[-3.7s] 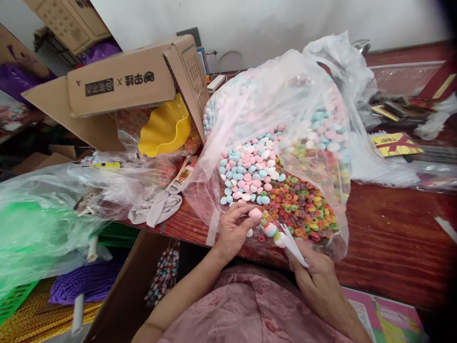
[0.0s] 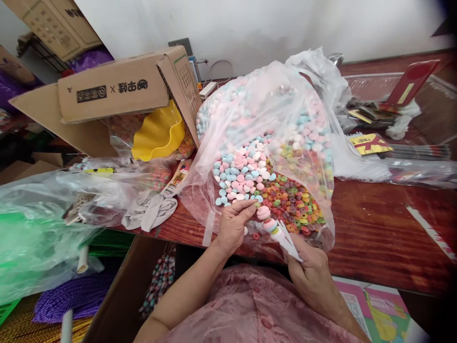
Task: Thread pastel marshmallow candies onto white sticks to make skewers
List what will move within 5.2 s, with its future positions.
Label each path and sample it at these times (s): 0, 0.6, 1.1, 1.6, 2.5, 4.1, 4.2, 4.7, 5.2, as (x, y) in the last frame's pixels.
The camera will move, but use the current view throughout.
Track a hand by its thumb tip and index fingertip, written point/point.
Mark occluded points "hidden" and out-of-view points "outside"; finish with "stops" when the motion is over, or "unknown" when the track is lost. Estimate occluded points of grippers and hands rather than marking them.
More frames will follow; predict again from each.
bundle of white sticks: (288, 242) (285, 242) (289, 240) (286, 245) (338, 251) (365, 254) (314, 246) (317, 253) (418, 282)
mostly pink marshmallow skewer: (271, 224) (269, 225) (269, 223) (261, 225) (294, 222) (373, 225) stops
left hand: (259, 207)/(256, 201) (259, 211)/(258, 207) (255, 208)/(259, 198) (252, 201)/(259, 207) (301, 220)/(292, 196) (239, 227)/(241, 224) (242, 232)/(247, 228) (236, 220)/(237, 215) (229, 208)/(231, 205)
right hand: (287, 248)/(276, 245) (287, 249)/(275, 245) (284, 245)/(271, 242) (283, 250)/(272, 252) (309, 249)/(304, 251) (307, 244)/(304, 240) (294, 243)/(289, 238) (297, 250)/(291, 241) (355, 245)/(340, 228)

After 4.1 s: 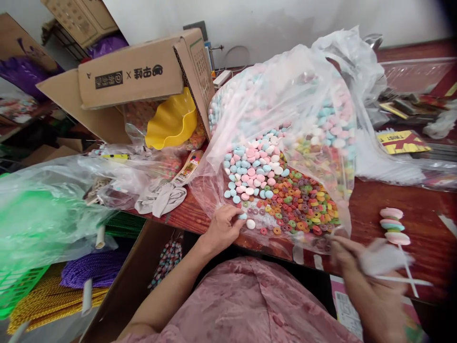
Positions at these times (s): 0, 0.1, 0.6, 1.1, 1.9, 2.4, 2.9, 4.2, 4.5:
bundle of white sticks: (384, 259) (325, 245) (328, 253) (445, 294) (340, 254) (295, 237) (302, 244) (334, 242) (340, 251)
mostly blue marshmallow skewer: hidden hidden hidden hidden hidden (277, 226) (279, 228) (310, 227) (315, 233)
left hand: (247, 220)/(249, 217) (250, 225)/(255, 221) (244, 212)/(245, 208) (237, 201)/(239, 198) (253, 202)/(254, 198) (269, 216)/(266, 200) (268, 219)/(262, 201) (264, 230)/(262, 234) (278, 231)/(276, 232)
right hand: (318, 243)/(315, 238) (303, 240)/(298, 235) (307, 247)/(300, 238) (373, 248)/(356, 229) unknown

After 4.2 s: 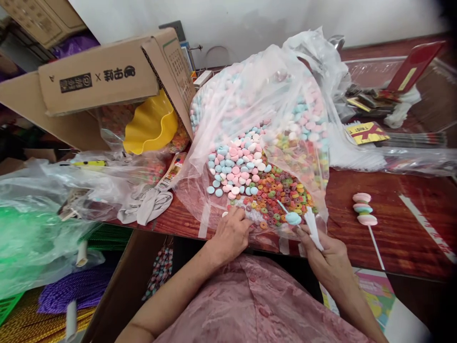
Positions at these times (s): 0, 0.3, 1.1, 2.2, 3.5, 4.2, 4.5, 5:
bundle of white sticks: (313, 230) (319, 238) (303, 247) (291, 236) (286, 245) (269, 245) (258, 243) (274, 236)
mostly blue marshmallow skewer: (292, 218) (297, 223) (280, 232) (270, 230) (271, 233) (258, 235) (260, 237) (258, 229)
white marshmallow: (225, 214) (225, 214) (225, 214) (225, 214) (223, 221) (224, 219) (219, 226) (226, 207)
left hand: (251, 226)/(250, 230) (264, 225)/(262, 227) (266, 216)/(263, 211) (273, 230)/(273, 226) (221, 228)/(229, 226) (224, 223)/(231, 217) (221, 229)/(225, 226) (228, 211)/(229, 198)
right hand: (298, 234)/(290, 232) (304, 241)/(294, 240) (293, 249)/(284, 254) (272, 240)/(266, 244) (277, 247)/(268, 243) (275, 251)/(260, 248) (276, 251)/(264, 247) (268, 243)/(274, 260)

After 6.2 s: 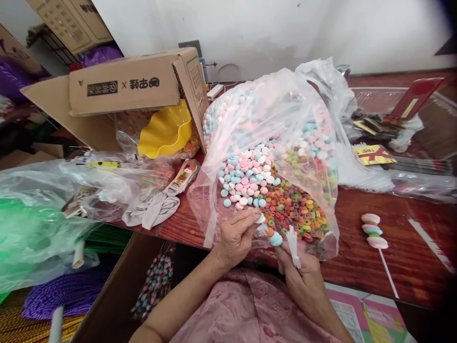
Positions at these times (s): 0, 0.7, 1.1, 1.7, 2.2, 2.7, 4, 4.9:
bundle of white sticks: (293, 247) (295, 252) (360, 247) (322, 262) (322, 267) (296, 256) (299, 262) (304, 241)
mostly blue marshmallow skewer: (273, 237) (276, 235) (324, 228) (302, 243) (298, 247) (275, 238) (290, 247) (285, 233)
white marshmallow: (261, 219) (276, 220) hidden hidden hidden hidden hidden hidden
left hand: (258, 224)/(265, 217) (272, 231)/(278, 223) (271, 218)/(276, 213) (275, 233)/(271, 232) (268, 224)/(265, 226) (258, 218)/(253, 216) (262, 230)/(264, 232) (249, 226)/(250, 222)
right hand: (277, 251)/(276, 264) (279, 251)/(278, 271) (320, 244)/(314, 253) (325, 271)/(302, 260) (317, 270)/(308, 280) (293, 259)/(292, 275) (320, 274)/(296, 261) (310, 247)/(307, 255)

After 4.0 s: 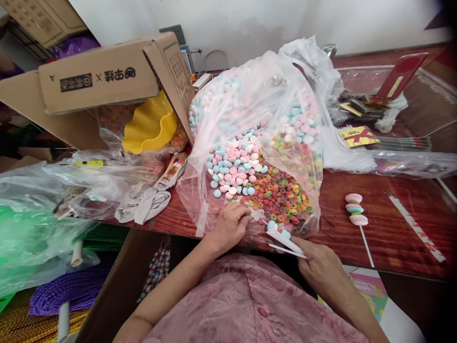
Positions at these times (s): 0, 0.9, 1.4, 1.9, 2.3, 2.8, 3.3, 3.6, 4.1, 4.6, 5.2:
bundle of white sticks: (287, 244) (291, 223) (277, 231) (285, 235) (278, 235) (275, 231) (276, 240) (281, 235) (286, 242) (306, 231) (294, 237)
mostly blue marshmallow skewer: (278, 231) (280, 218) (266, 216) (267, 222) (264, 222) (261, 221) (259, 223) (262, 223) (268, 231) (284, 220) (275, 225)
left hand: (250, 216)/(253, 218) (237, 213)/(239, 210) (250, 213)/(252, 210) (245, 208)/(243, 205) (245, 209)/(244, 206) (245, 208)/(245, 205) (250, 212)/(251, 204) (254, 214)/(256, 212) (261, 224)/(262, 222) (230, 198)/(234, 197) (232, 207)/(230, 210)
right hand: (306, 253)/(285, 243) (295, 229)/(293, 236) (282, 238)/(269, 234) (274, 237)/(281, 254) (276, 239)/(277, 255) (273, 235)/(273, 250) (267, 239)/(271, 258) (266, 238)/(270, 255) (272, 246)/(276, 261) (284, 238)/(287, 249) (284, 239)/(285, 251)

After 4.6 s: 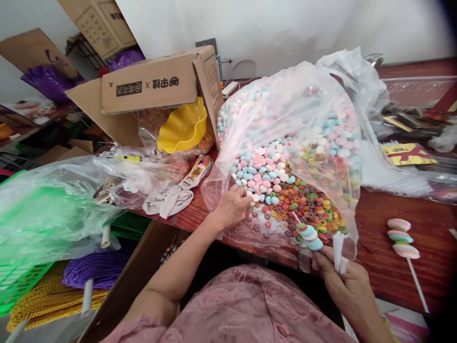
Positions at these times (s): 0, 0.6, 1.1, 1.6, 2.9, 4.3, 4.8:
bundle of white sticks: (339, 252) (325, 256) (323, 254) (305, 252) (299, 252) hidden (456, 260)
mostly blue marshmallow skewer: (310, 236) (300, 241) (297, 239) (284, 235) (280, 234) (427, 238) (427, 238)
pink marshmallow: hidden (250, 214) (253, 208) (264, 211) (268, 218) (419, 224) (419, 224)
left hand: (253, 205)/(257, 204) (255, 214)/(253, 217) (259, 208)/(257, 212) (271, 214)/(269, 205) (274, 217)/(281, 209) (239, 196)/(239, 197) (242, 205)/(249, 201)
right hand: (312, 256)/(315, 269) (313, 257)/(313, 271) (310, 255)/(314, 271) (304, 255)/(303, 266) (293, 250)/(292, 269) unknown

